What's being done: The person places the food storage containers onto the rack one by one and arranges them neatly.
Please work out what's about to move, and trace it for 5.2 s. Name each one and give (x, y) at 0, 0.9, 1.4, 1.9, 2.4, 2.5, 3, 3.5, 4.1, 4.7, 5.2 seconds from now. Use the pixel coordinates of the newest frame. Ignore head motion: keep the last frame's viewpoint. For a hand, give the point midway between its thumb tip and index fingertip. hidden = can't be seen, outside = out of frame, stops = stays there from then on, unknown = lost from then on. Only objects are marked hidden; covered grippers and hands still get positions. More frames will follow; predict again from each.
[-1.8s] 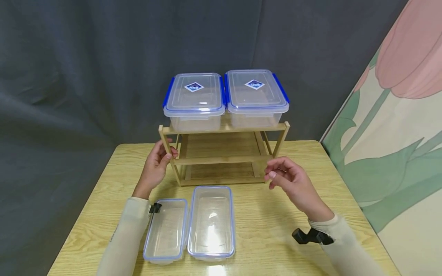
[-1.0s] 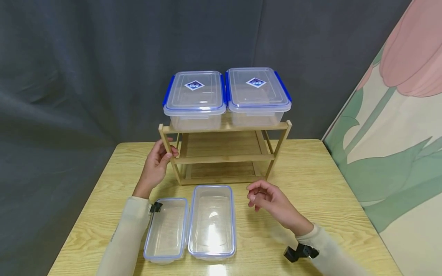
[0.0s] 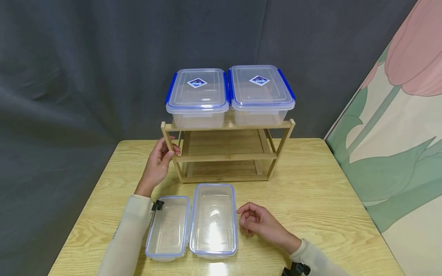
medium clear container with light blue rim: (214, 221) (214, 221) (214, 221) (217, 219) (219, 216) (219, 215) (219, 212) (218, 208) (218, 196) (225, 180) (233, 172)
right hand: (244, 219) (241, 228) (240, 228) (242, 225) (245, 222) (245, 222) (247, 218) (247, 215) (249, 204) (254, 189) (262, 182)

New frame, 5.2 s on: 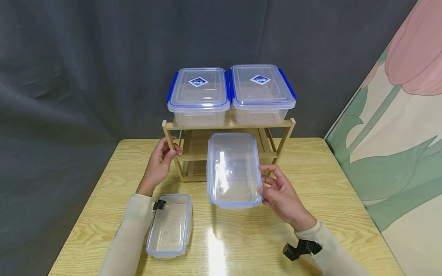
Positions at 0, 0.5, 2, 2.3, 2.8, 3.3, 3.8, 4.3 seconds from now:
medium clear container with light blue rim: (234, 170) (244, 161) (254, 150) (255, 149) (255, 147) stops
right hand: (263, 180) (272, 170) (281, 152) stops

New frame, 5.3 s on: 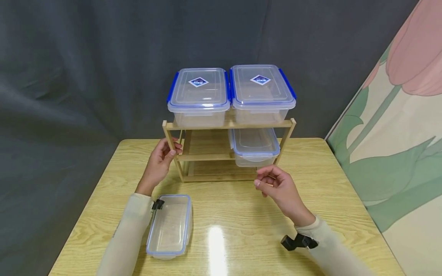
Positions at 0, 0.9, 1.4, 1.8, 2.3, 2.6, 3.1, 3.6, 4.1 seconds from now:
small clear container with light blue rim: (170, 225) (170, 225) (170, 225) (170, 225) (170, 225) (170, 225) (171, 226) (176, 224) (188, 211)
right hand: (261, 179) (223, 209) (210, 223) (201, 229) (195, 236) (192, 238) (193, 237) (198, 231) (210, 219)

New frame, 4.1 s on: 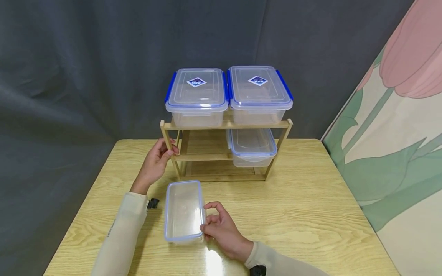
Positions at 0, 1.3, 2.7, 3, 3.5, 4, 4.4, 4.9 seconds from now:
small clear container with light blue rim: (185, 212) (195, 181) (198, 163) (199, 159) (197, 153) (199, 148) stops
right hand: (207, 219) (219, 192) (217, 177) (217, 172) (215, 167) (215, 160) (216, 156) (218, 155)

